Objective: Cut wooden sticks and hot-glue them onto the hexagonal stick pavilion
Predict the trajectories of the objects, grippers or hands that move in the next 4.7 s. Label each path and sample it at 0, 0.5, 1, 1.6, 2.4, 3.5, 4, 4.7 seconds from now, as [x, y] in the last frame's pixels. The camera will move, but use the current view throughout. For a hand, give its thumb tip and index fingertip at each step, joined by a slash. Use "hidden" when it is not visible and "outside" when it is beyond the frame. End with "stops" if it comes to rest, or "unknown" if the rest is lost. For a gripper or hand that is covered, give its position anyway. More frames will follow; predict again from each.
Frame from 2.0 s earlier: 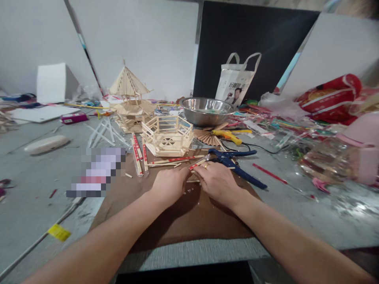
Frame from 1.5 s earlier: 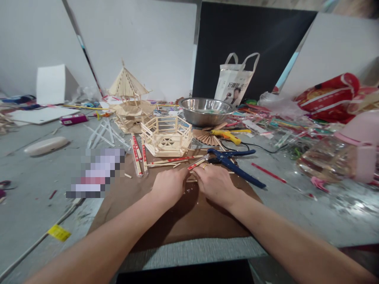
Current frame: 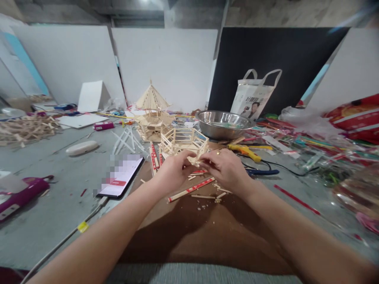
blue-handled cutters: [258, 173] [258, 173] [258, 173] [258, 173] [258, 173] [258, 173] [251, 180] [287, 164]
cut wooden stick: [194, 160] [187, 146] [183, 147] [183, 148] [185, 148] [205, 149] [203, 193] [203, 196]
left hand: [195, 167]/[197, 157] [169, 141]/[178, 141] [173, 149]/[176, 146] [175, 149]/[176, 147] [177, 148]/[175, 148] [201, 154]/[197, 154] [210, 190]/[204, 194] [211, 192]/[204, 196]
right hand: [202, 164]/[200, 162] [200, 147]/[201, 148] [196, 147]/[197, 148] [194, 147]/[196, 149] [197, 151]/[197, 149] [211, 147]/[209, 144] [250, 191]/[256, 188] [288, 174]/[287, 171]

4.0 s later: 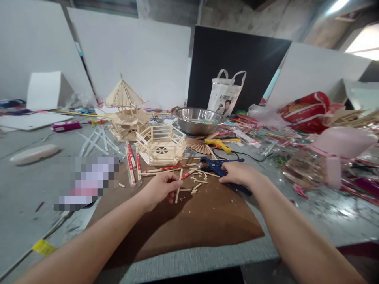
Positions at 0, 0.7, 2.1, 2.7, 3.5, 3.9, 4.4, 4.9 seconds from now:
yellow hot glue gun: [219, 144] [219, 144] [216, 134] [213, 139] [200, 164] [197, 167] stops
blue-handled cutters: [220, 169] [245, 152] [240, 173] stops
cut wooden stick: [179, 186] [179, 188] [176, 181] [173, 182] stops
left hand: [185, 182]/[180, 187] [185, 184]/[180, 189] [179, 177]/[178, 181] [178, 176]/[175, 182] stops
right hand: [221, 179]/[225, 175] [248, 160]/[248, 158] [224, 143]/[225, 142] [219, 154]/[219, 149] [204, 175]/[204, 171] [201, 178]/[200, 172] stops

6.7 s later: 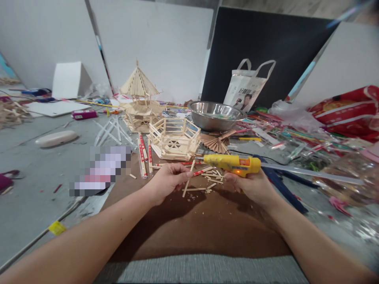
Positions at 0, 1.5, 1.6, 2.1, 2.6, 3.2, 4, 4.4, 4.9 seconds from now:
yellow hot glue gun: [235, 164] [225, 176] [225, 176] [224, 177] [226, 177] [232, 136] [231, 143] stops
cut wooden stick: [189, 178] [183, 168] [183, 168] [182, 169] [181, 165] [184, 169] [187, 173] [189, 174] [192, 180]
short wooden stick piece: hidden hidden hidden hidden hidden hidden hidden [215, 166] [199, 166]
left hand: [194, 173]/[189, 178] [185, 160]/[181, 166] [185, 160]/[181, 165] [184, 160]/[180, 165] [181, 157]/[179, 162] [185, 163]/[183, 168] [191, 168]/[187, 173] [194, 170]/[188, 175] [199, 176]/[193, 182]
right hand: [224, 175]/[223, 167] [220, 192]/[217, 181] [220, 192]/[218, 183] [221, 192]/[218, 181] [223, 192]/[220, 181] [226, 135]/[231, 140] [220, 171]/[221, 174] [215, 166]/[216, 170] [201, 163]/[202, 167]

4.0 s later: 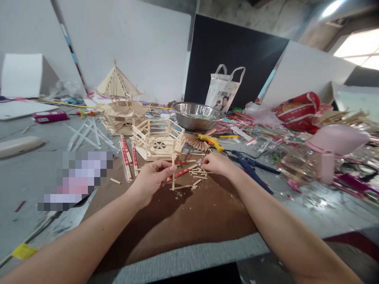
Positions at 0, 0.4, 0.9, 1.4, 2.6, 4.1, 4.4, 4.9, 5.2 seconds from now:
cut wooden stick: [174, 172] [175, 172] [179, 178] [179, 178] [180, 179] [161, 159] [163, 160] [163, 161] [165, 163]
short wooden stick piece: hidden [200, 163] [184, 164] [183, 165] [183, 166] [160, 146] [160, 147] [160, 148] [162, 150]
left hand: [177, 166]/[173, 172] [180, 168]/[174, 174] [184, 174]/[179, 179] [184, 175]/[180, 180] [185, 175]/[180, 181] [163, 155]/[159, 160] [164, 155]/[161, 160] [164, 154]/[161, 160] [167, 157]/[163, 163]
right hand: [204, 167]/[205, 169] [199, 163]/[200, 166] [186, 161]/[187, 165] [186, 162]/[186, 166] [184, 162]/[184, 166] [202, 167]/[198, 169] [193, 156]/[191, 157] [188, 154]/[189, 155] [181, 164]/[182, 166]

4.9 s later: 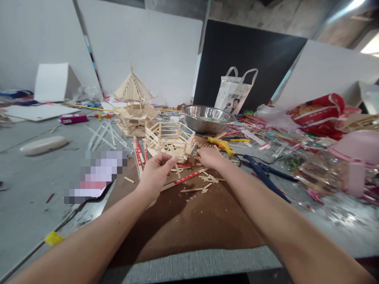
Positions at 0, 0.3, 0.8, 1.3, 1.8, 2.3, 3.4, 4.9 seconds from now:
cut wooden stick: [176, 164] [178, 166] [180, 168] [181, 168] [181, 168] [181, 168] [190, 173] [186, 173]
short wooden stick piece: [174, 151] [175, 153] [177, 157] [179, 157] [179, 156] [181, 155] [197, 165] [191, 161]
short wooden stick piece: hidden [192, 166] [186, 177] [185, 178] [185, 179] [185, 180] hidden [183, 185]
left hand: [177, 157]/[174, 163] [181, 160]/[176, 166] [182, 162]/[177, 167] [183, 163]/[178, 168] [183, 164]/[179, 169] [184, 165]/[180, 169] [190, 178]/[187, 182] [189, 171]/[186, 175]
right hand: [198, 157]/[199, 159] [193, 168]/[194, 170] [186, 177]/[188, 178] [186, 178]/[188, 180] [186, 178]/[188, 181] [186, 180]/[187, 182] [210, 153]/[208, 152] [219, 147]/[224, 146]

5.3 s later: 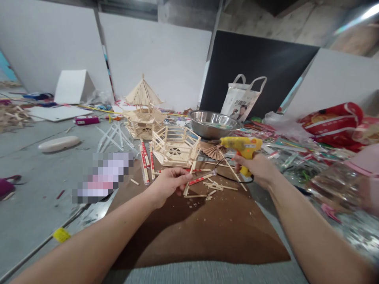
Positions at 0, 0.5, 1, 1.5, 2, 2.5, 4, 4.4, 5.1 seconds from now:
yellow hot glue gun: [243, 147] [233, 165] [232, 168] [232, 170] [230, 170] [229, 171] [233, 167] [234, 167] [222, 177]
cut wooden stick: [189, 179] [187, 177] [186, 176] [186, 177] [186, 177] [186, 177] [188, 178] [184, 172] [183, 170]
short wooden stick piece: [187, 191] [184, 188] [181, 187] [182, 187] [182, 187] [181, 187] [182, 189] [182, 183] [183, 181]
left hand: [193, 175]/[190, 181] [191, 175]/[188, 178] [191, 174]/[188, 179] [190, 174]/[187, 179] [190, 174]/[188, 179] [191, 174]/[189, 179] [191, 175]/[189, 180] [189, 170]/[186, 175] [186, 167]/[182, 171]
right hand: [232, 157]/[234, 159] [222, 175]/[222, 174] [225, 173]/[224, 174] [223, 176]/[221, 175] [222, 177]/[219, 173] [221, 178]/[219, 173] [225, 171]/[222, 168] [221, 176]/[221, 169] [214, 186]/[212, 175]

